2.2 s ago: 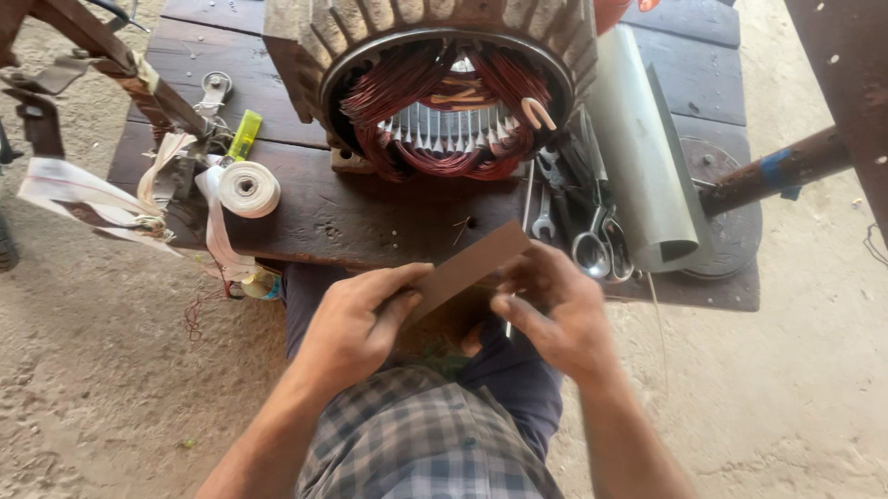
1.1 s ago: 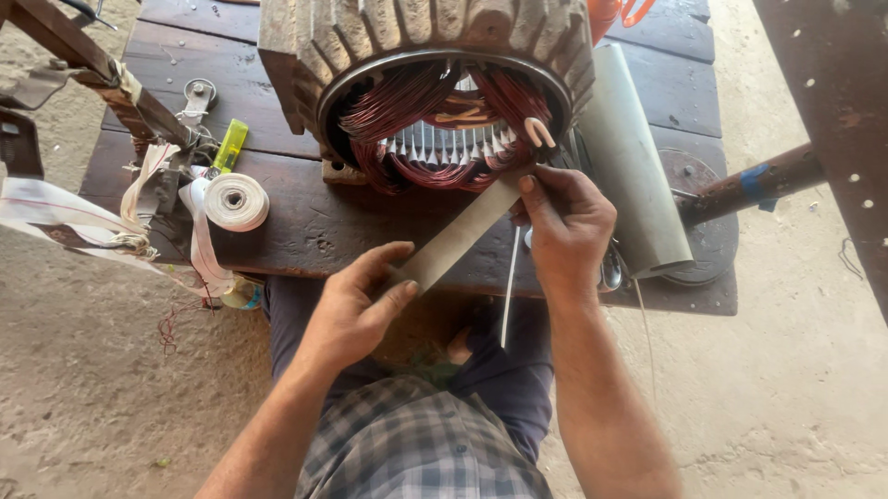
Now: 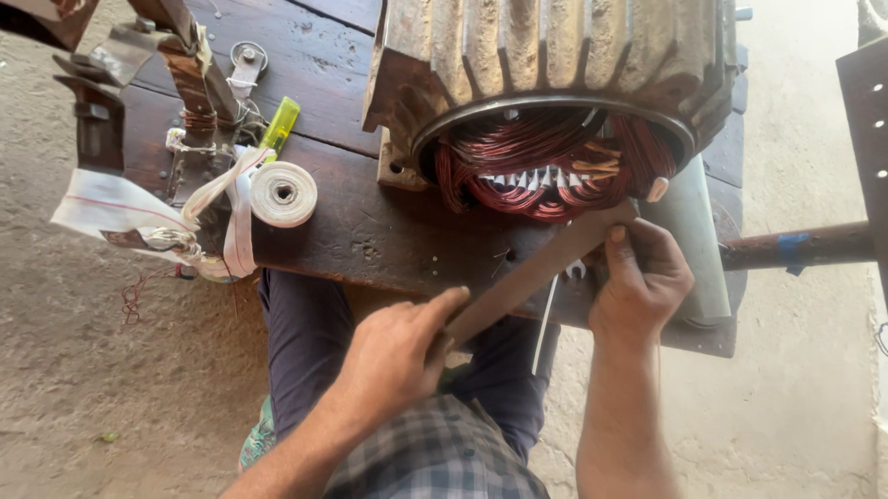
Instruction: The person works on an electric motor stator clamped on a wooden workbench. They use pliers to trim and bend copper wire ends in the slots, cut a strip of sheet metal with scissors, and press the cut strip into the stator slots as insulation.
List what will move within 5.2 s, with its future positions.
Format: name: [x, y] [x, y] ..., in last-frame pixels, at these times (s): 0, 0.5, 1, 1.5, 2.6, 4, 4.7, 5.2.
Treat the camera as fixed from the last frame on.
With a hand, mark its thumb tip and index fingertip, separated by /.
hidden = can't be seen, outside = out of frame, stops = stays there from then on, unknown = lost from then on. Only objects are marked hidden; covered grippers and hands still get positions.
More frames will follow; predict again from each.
grey-green insulation strip: [530, 276] [518, 264] [548, 217] [429, 225] [453, 234] [447, 233] [459, 232] [449, 222]
left hand: [447, 337]/[460, 290] [469, 311]/[473, 273] [535, 257]/[544, 223] [510, 228]/[520, 206] [510, 228]/[522, 198] [548, 239]/[553, 206] [560, 239]/[564, 223] [551, 227]/[561, 207]
right hand: [617, 227]/[618, 220] [596, 221]/[594, 213] [574, 215]/[573, 207] [549, 219]/[544, 218] [557, 219]/[565, 219] [598, 217]/[596, 194] [614, 212]/[607, 193] [600, 208]/[599, 186]

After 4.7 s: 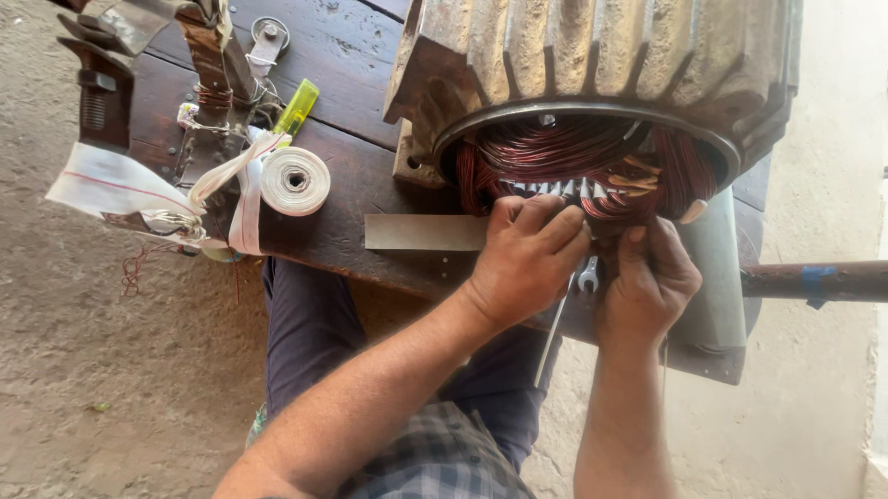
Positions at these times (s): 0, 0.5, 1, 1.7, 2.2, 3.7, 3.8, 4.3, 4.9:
grey-green insulation strip: [472, 233] [463, 221] [472, 219] [474, 220] [467, 214] [482, 214] [482, 212] [494, 222] [495, 214]
left hand: [576, 250]/[582, 234] [568, 236]/[580, 217] [501, 238]/[506, 251] [493, 222]/[494, 225] [489, 215]/[487, 218] [504, 220]/[507, 230] [507, 220]/[508, 231] [510, 225]/[512, 222] [484, 221]/[477, 230]
right hand: [636, 226]/[630, 206] [621, 221]/[622, 198] [546, 239]/[568, 214] [549, 234]/[565, 217] [531, 236]/[547, 212] [545, 235]/[573, 226] [553, 223]/[564, 231] [559, 218]/[555, 243] [506, 251]/[532, 242]

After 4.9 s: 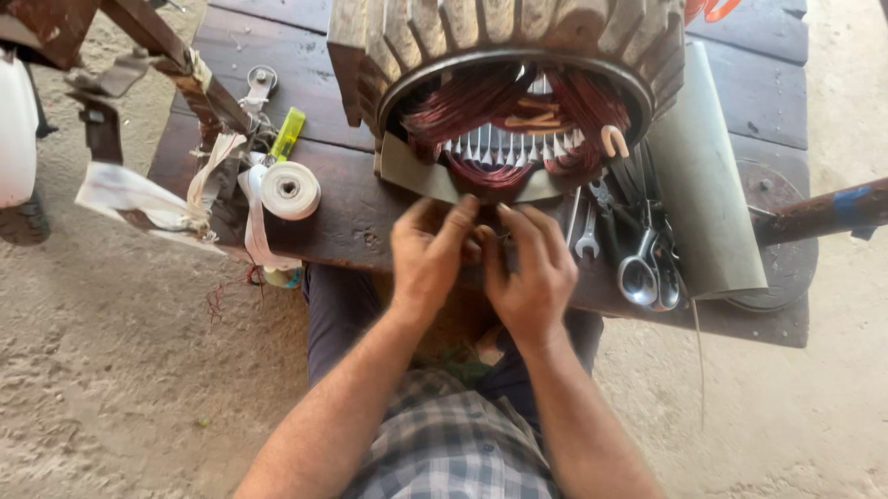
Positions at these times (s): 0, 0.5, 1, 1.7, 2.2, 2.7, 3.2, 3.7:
grey-green insulation strip: [475, 194] [431, 180] [427, 176] [433, 160] [436, 167] [451, 162] [427, 167] [415, 164]
left hand: [468, 203]/[467, 214] [390, 181]/[415, 188] [421, 189]/[415, 180] [440, 178]/[419, 141] [411, 156]/[424, 162] [447, 175]/[424, 156] [418, 152]/[415, 160] [430, 167]/[339, 118]
right hand: [488, 226]/[510, 213] [448, 204]/[446, 169] [454, 203]/[442, 166] [469, 204]/[453, 165] [467, 195]/[464, 165] [468, 192]/[460, 177] [456, 191]/[450, 159] [441, 190]/[441, 174]

